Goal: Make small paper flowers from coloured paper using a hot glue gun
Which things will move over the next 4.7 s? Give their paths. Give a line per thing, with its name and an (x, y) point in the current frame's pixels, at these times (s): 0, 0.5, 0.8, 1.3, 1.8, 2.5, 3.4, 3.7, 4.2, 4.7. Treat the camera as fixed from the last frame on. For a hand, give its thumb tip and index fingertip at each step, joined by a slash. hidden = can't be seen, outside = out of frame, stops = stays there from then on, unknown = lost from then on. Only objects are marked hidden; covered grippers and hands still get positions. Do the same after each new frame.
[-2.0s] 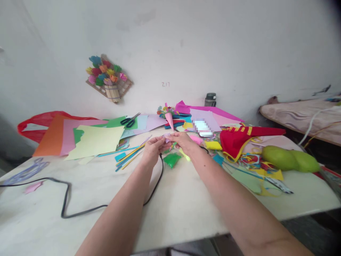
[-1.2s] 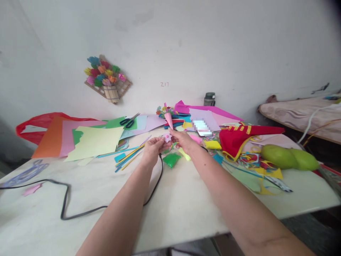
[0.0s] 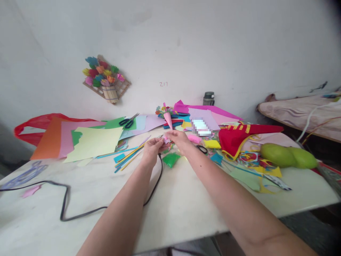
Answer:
right hand: (165, 134)/(166, 134) (167, 134)/(168, 139) (165, 136)/(171, 141) (166, 135)/(168, 139) (167, 137)/(167, 129) (167, 135)/(165, 137) (166, 139)/(165, 138) (168, 134)/(165, 132) (164, 136)/(169, 138) (164, 136)/(168, 138)

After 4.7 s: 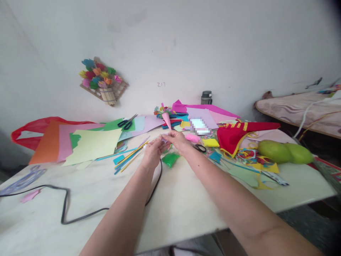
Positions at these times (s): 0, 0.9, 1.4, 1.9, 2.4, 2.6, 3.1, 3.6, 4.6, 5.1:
left hand: (163, 137)/(164, 139) (165, 138)/(162, 140) (166, 140)/(165, 140) stops

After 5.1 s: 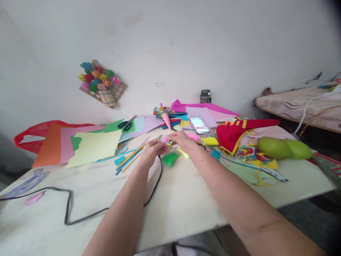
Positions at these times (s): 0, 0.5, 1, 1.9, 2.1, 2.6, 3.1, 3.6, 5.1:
left hand: (166, 142)/(165, 145) (162, 138)/(162, 143) (163, 139)/(161, 144) (160, 137)/(161, 143) (164, 139)/(161, 144) (163, 137)/(162, 142) stops
right hand: (166, 137)/(166, 139) (163, 137)/(164, 141) (164, 140)/(163, 141) (164, 138)/(164, 141) (164, 139)/(164, 141) (163, 138)/(165, 141) (164, 139)/(164, 141) (162, 141)/(161, 136) (163, 138)/(160, 135)

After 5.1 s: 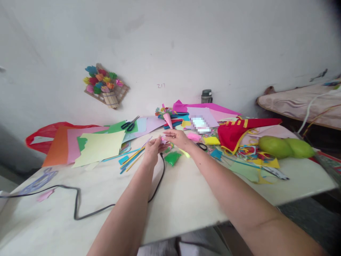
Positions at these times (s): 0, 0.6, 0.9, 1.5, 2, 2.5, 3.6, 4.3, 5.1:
right hand: (165, 138)/(162, 135) (168, 138)/(168, 140) stops

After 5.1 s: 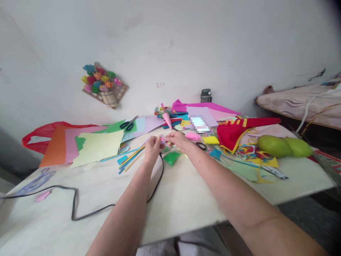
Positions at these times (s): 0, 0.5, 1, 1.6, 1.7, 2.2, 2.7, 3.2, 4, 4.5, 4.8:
left hand: (162, 136)/(161, 141) (162, 135)/(159, 142) (157, 134)/(161, 141) (159, 135)/(161, 142) (161, 136)/(160, 142) (154, 134)/(160, 141) (158, 135)/(160, 141) (163, 139)/(159, 143) (162, 138)/(159, 143) (160, 136)/(159, 143) (159, 137)/(160, 143)

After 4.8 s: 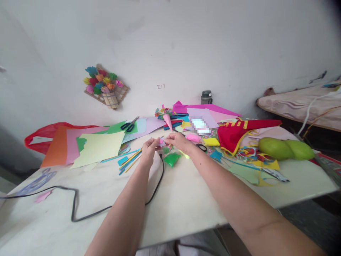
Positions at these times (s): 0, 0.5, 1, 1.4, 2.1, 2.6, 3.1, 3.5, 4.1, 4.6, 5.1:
left hand: (160, 138)/(161, 144) (163, 139)/(162, 145) (163, 138)/(161, 145) (159, 136)/(161, 143) (162, 138)/(160, 144) (159, 137)/(160, 142) (160, 143)/(161, 144) (161, 142)/(160, 147) (164, 143)/(163, 148) stops

